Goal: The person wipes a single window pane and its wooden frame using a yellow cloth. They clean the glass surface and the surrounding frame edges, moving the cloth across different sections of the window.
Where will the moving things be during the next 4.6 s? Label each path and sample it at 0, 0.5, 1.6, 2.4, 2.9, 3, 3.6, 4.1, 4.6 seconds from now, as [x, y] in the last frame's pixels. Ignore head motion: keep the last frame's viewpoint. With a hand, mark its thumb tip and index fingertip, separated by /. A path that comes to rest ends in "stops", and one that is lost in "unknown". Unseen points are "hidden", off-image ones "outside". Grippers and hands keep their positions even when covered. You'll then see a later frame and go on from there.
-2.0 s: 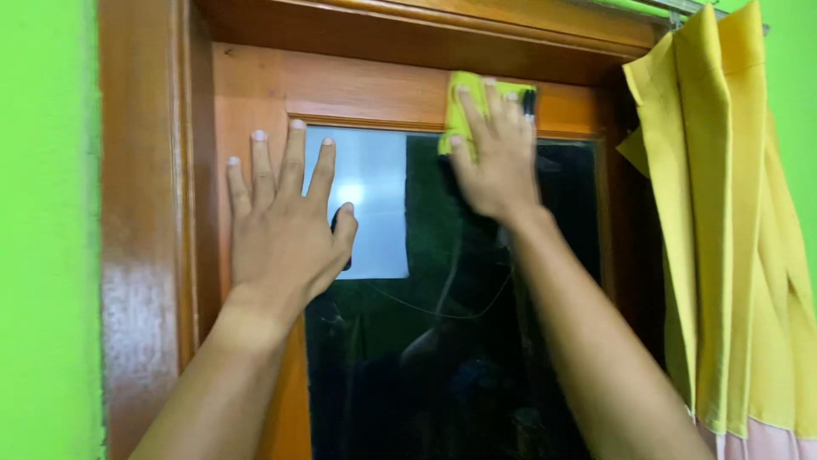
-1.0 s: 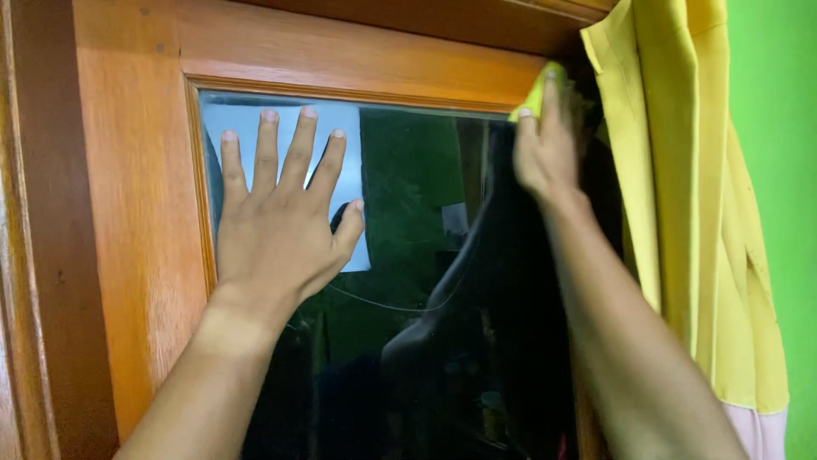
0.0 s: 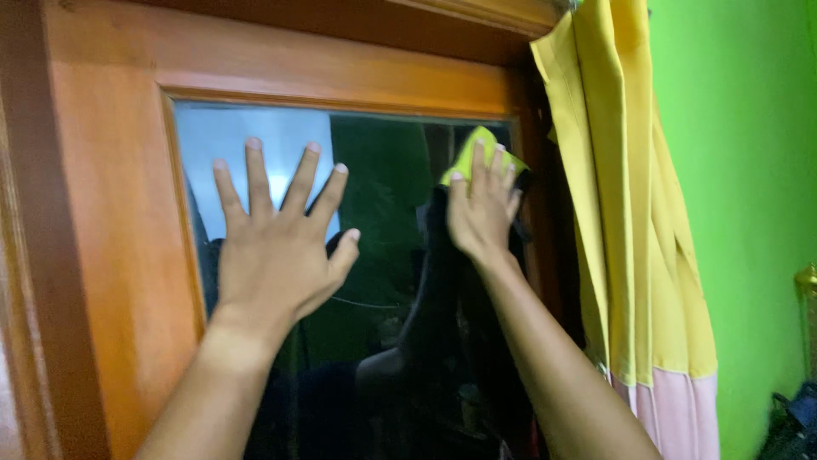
yellow cloth with black trim: [483, 158] [468, 154] [226, 163] [450, 165] [304, 209] [326, 224] [331, 176] [478, 230] [329, 276]
left hand: [360, 238]/[344, 165] [303, 242]/[277, 174] [198, 256]/[145, 187] [293, 283]/[268, 212] [291, 277]/[252, 207] [296, 278]/[258, 210] [302, 279]/[249, 206] [289, 295]/[247, 222] [291, 295]/[259, 228]
right hand: [458, 176]/[480, 141] [448, 178]/[468, 137] [189, 240]/[159, 171] [426, 199]/[445, 149] [267, 278]/[261, 210] [308, 290]/[290, 228] [286, 238]/[289, 172] [457, 247]/[482, 207] [308, 369]/[307, 289]

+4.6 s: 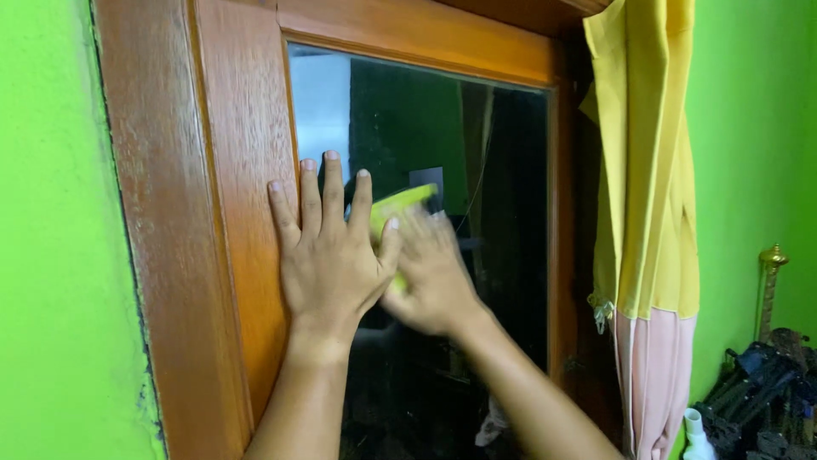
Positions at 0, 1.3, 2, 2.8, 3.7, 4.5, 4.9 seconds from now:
yellow cloth with black trim: [401, 215] [457, 171] [456, 240] [380, 295] [475, 323] [480, 313] [324, 289]
left hand: [392, 223]/[366, 170] [420, 238]/[379, 168] [417, 250]/[379, 185] [385, 348]/[344, 287] [383, 393]/[371, 341] [387, 433]/[377, 386] outside/[329, 408]
right hand: [380, 286]/[386, 223] [431, 211]/[452, 161] [426, 284]/[447, 231] [342, 366]/[345, 304] [454, 361]/[464, 314] [460, 342]/[472, 303] [282, 346]/[287, 283]

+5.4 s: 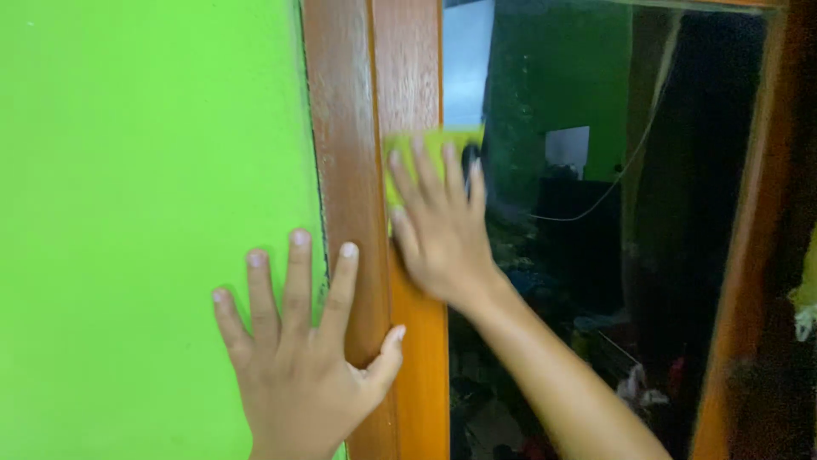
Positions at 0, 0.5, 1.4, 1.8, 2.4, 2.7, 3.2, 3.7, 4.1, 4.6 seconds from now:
yellow cloth with black trim: [433, 164] [428, 237] [425, 132] outside [428, 117] [379, 66] [393, 111] outside outside [370, 103]
left hand: [395, 329]/[349, 248] [391, 316]/[346, 229] [385, 230]/[334, 142] [387, 228]/[341, 139] [377, 227]/[331, 149] [369, 218]/[337, 145] [340, 219]/[337, 163] [337, 237]/[318, 172] [325, 235]/[313, 175] [328, 236]/[321, 176]
right hand: [395, 215]/[393, 158] [391, 297]/[387, 239] [381, 183]/[376, 116] outside [453, 131]/[426, 101] [365, 95]/[373, 11] [377, 146]/[378, 75] outside outside [358, 139]/[376, 57]

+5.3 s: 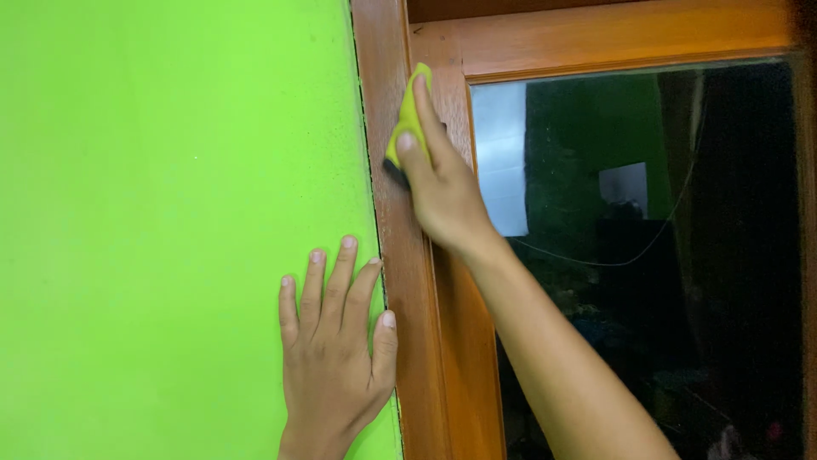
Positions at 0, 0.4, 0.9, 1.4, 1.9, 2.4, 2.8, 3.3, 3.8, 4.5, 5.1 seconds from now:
yellow cloth with black trim: [411, 125] [431, 310] [424, 169] [418, 208] [440, 432] [405, 285] [480, 390] [470, 282] [483, 387] [459, 428] [440, 414]
left hand: [389, 317]/[376, 262] [391, 322]/[375, 270] [403, 337]/[387, 283] [400, 343]/[383, 285] [410, 410]/[379, 337] [403, 434]/[380, 350] [414, 425]/[392, 350] [415, 412]/[391, 351] [416, 407]/[397, 349] [405, 411]/[398, 351] [388, 399]/[391, 352]
right hand: [404, 134]/[424, 76] [418, 347]/[412, 293] [402, 196]/[433, 121] [407, 221]/[431, 158] outside/[422, 425] [393, 329]/[378, 281] [492, 413]/[506, 363] [448, 333]/[434, 285] [465, 446]/[448, 396] [454, 459]/[458, 399] [445, 428]/[445, 376]

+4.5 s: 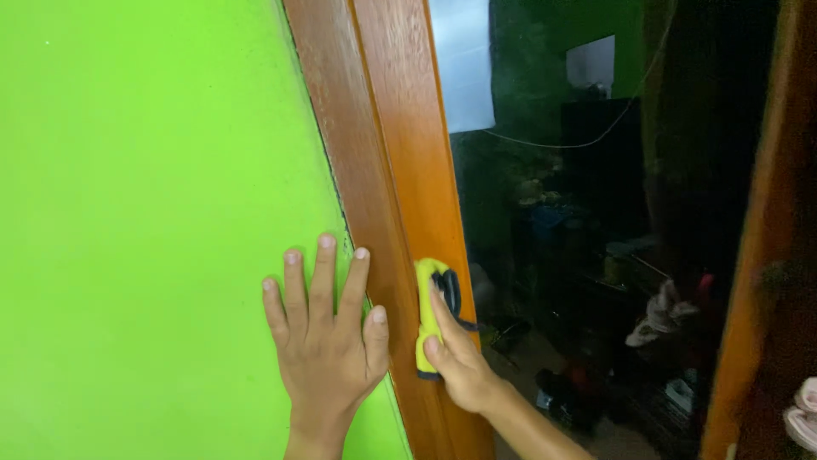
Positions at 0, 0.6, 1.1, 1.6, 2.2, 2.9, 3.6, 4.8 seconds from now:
yellow cloth with black trim: [433, 313] [413, 304] [421, 394] [420, 383] [460, 307] [456, 339] [416, 342] [458, 311]
left hand: [377, 307]/[363, 252] [360, 299]/[356, 255] [371, 381]/[360, 338] [384, 392]/[362, 340] [389, 387]/[361, 343] [390, 386]/[361, 342] [377, 386]/[364, 344] [395, 412]/[376, 371]
right hand: [430, 340]/[430, 289] [418, 316]/[415, 270] [419, 421]/[422, 386] [416, 412]/[415, 372] [445, 361]/[427, 316] [464, 362]/[466, 328] [418, 361]/[433, 312] [451, 336]/[447, 302]

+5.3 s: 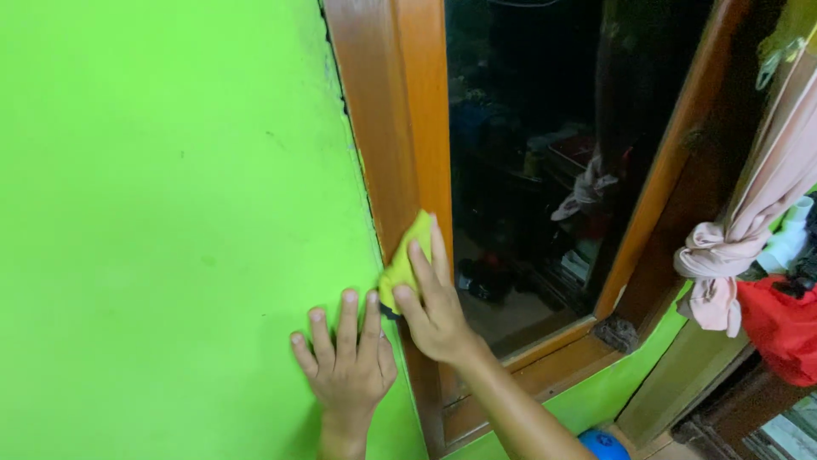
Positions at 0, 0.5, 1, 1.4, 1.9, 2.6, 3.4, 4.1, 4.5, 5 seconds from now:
yellow cloth with black trim: [407, 261] [413, 271] [415, 295] [432, 350] [440, 340] [443, 230] [438, 339] [449, 418] [447, 338] [437, 388]
left hand: [378, 330]/[373, 294] [374, 329]/[372, 294] [378, 332]/[370, 297] [391, 341]/[380, 310] [397, 342]/[378, 311] [405, 347]/[385, 321] [412, 370]/[406, 341] [419, 386]/[412, 358] [419, 392]/[410, 365] [426, 420]/[422, 397]
right hand: [403, 286]/[413, 245] [410, 281]/[433, 234] [412, 305]/[434, 260] [438, 356]/[436, 323] [445, 345]/[428, 347] [428, 264]/[419, 234] [445, 353]/[436, 322] [453, 413]/[445, 396] [441, 360]/[437, 338] [445, 402]/[435, 385]

